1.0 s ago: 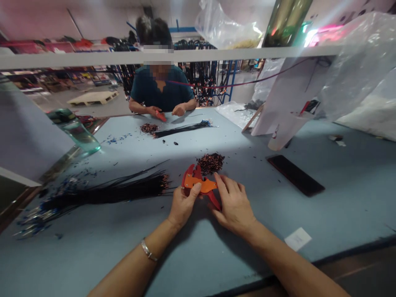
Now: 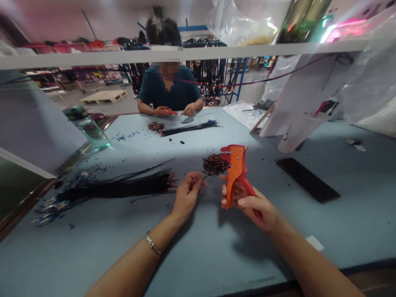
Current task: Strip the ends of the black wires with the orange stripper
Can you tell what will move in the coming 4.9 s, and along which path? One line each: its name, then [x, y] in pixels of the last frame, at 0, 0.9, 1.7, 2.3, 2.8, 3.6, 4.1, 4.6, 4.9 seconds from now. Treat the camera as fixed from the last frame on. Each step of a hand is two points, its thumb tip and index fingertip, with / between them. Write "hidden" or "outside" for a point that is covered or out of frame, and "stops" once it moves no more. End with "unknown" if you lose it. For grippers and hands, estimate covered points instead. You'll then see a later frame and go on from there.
orange and red wire stripper: [237, 171] [226, 183] [222, 188] [223, 188] [223, 190] [223, 188] [224, 187] [241, 172] [232, 175]
left hand: [194, 180]/[194, 177] [188, 178]/[190, 182] [193, 181]/[194, 184] [193, 181]/[196, 184] [193, 181]/[196, 183] [193, 182]/[196, 182] [194, 180]/[197, 184] stops
right hand: [232, 202]/[218, 180] [233, 215]/[211, 197] [230, 221]/[212, 202] [226, 218]/[213, 207] [222, 219]/[216, 210] [216, 215]/[221, 216] [220, 210]/[218, 208] [237, 194]/[229, 191] [231, 199]/[219, 191]

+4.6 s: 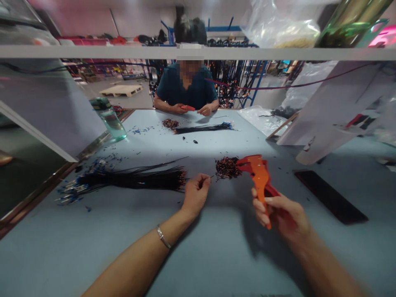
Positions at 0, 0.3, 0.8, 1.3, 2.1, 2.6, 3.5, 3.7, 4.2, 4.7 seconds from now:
orange and red wire stripper: [260, 180] [250, 181] [240, 190] [230, 203] [237, 205] [237, 205] [237, 205] [237, 205] [232, 206] [249, 186]
single black wire: [182, 191] [184, 191] [181, 190] [185, 190] [191, 190] [193, 191] [189, 189] [188, 189] [184, 190] [183, 190]
left hand: [203, 180]/[204, 185] [206, 181]/[206, 187] [201, 179]/[202, 182] [209, 188]/[212, 190] [218, 201]/[221, 202] [220, 202]/[223, 203] [214, 195]/[216, 195] [212, 192]/[214, 194] [205, 185]/[208, 186] [202, 182]/[205, 184]
right hand: [254, 202]/[243, 197] [247, 206]/[233, 196] [231, 210]/[230, 195] [227, 219]/[224, 197] [234, 200]/[231, 203] [238, 198]/[236, 201] [244, 185]/[240, 175] [246, 185]/[242, 176] [231, 218]/[222, 202] [248, 200]/[229, 190]

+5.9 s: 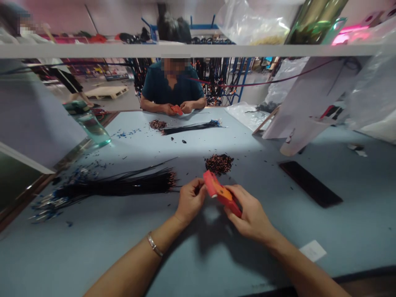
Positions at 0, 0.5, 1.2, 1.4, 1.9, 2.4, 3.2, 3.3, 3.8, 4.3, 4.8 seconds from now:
orange and red wire stripper: [222, 192] [219, 195] [220, 194] [220, 194] [219, 192] [234, 178] [256, 171] [245, 176] [235, 184] [228, 192] [228, 193]
left hand: [201, 188]/[202, 189] [206, 195]/[205, 193] [207, 196]/[200, 203] [207, 194]/[199, 203] [206, 189]/[197, 202] [197, 183]/[199, 184] [195, 181]/[199, 180] [195, 181]/[199, 181] [194, 182]/[197, 183] [190, 182]/[194, 181] [194, 185]/[198, 185]
right hand: [220, 208]/[213, 192] [220, 206]/[215, 189] [221, 203]/[217, 196] [221, 203]/[217, 199] [219, 200]/[217, 199] [222, 195]/[218, 190] [240, 195]/[228, 178] [234, 199]/[224, 183] [229, 208]/[219, 195] [229, 213]/[215, 203] [230, 215]/[214, 203]

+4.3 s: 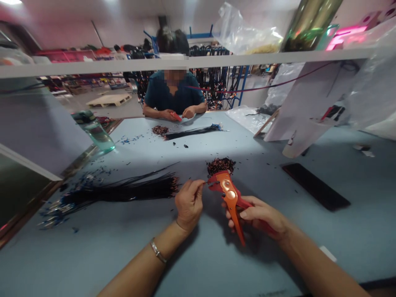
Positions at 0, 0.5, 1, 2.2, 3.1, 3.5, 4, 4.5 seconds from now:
left hand: [192, 186]/[197, 185] [197, 189]/[200, 189] [196, 190]/[201, 190] [196, 188]/[200, 191] [200, 190]/[203, 193] stops
right hand: [233, 218]/[218, 207] [233, 219]/[218, 207] [228, 212]/[222, 213] [224, 207]/[224, 210] [229, 214]/[224, 216] [229, 214]/[228, 218] stops

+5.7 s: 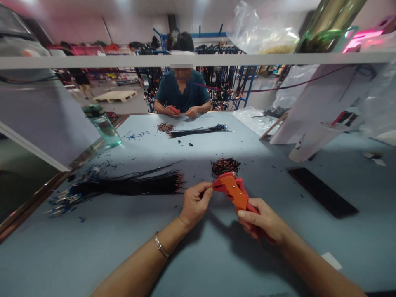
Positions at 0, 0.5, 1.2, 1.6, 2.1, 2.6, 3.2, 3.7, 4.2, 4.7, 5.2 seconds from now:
orange and red wire stripper: [239, 198] [244, 187] [230, 199] [225, 201] [227, 200] [226, 199] [227, 197] [228, 192] [239, 182] [249, 182] [271, 173]
left hand: [205, 189]/[208, 192] [203, 188]/[205, 192] [209, 190]/[211, 191] [216, 198]/[214, 197] [218, 201]/[218, 198] [220, 200]/[218, 200] [216, 196]/[213, 202] [206, 189]/[208, 189] [204, 188]/[206, 191] [203, 189]/[206, 191] [207, 190]/[209, 191]
right hand: [229, 214]/[238, 222] [236, 205]/[229, 203] [223, 208]/[222, 192] [221, 207]/[220, 192] [222, 206]/[221, 191] [225, 205]/[221, 197] [228, 206]/[223, 201] [227, 202]/[223, 191] [232, 193]/[232, 181] [245, 192]/[227, 191] [262, 194]/[244, 178]

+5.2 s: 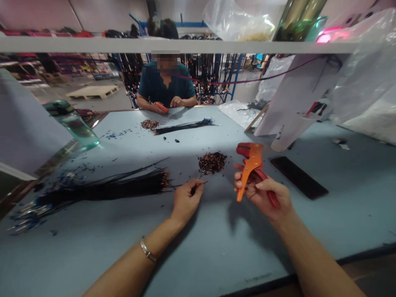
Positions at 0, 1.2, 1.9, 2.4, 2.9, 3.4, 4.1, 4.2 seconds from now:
orange and red wire stripper: [252, 163] [230, 179] [221, 187] [222, 189] stops
right hand: [245, 185]/[228, 170] [222, 199]/[214, 187] [223, 208]/[209, 201] [222, 210]/[209, 202] [223, 212]/[209, 202] [219, 210]/[211, 206] [213, 210]/[216, 209] [212, 209]/[216, 210]

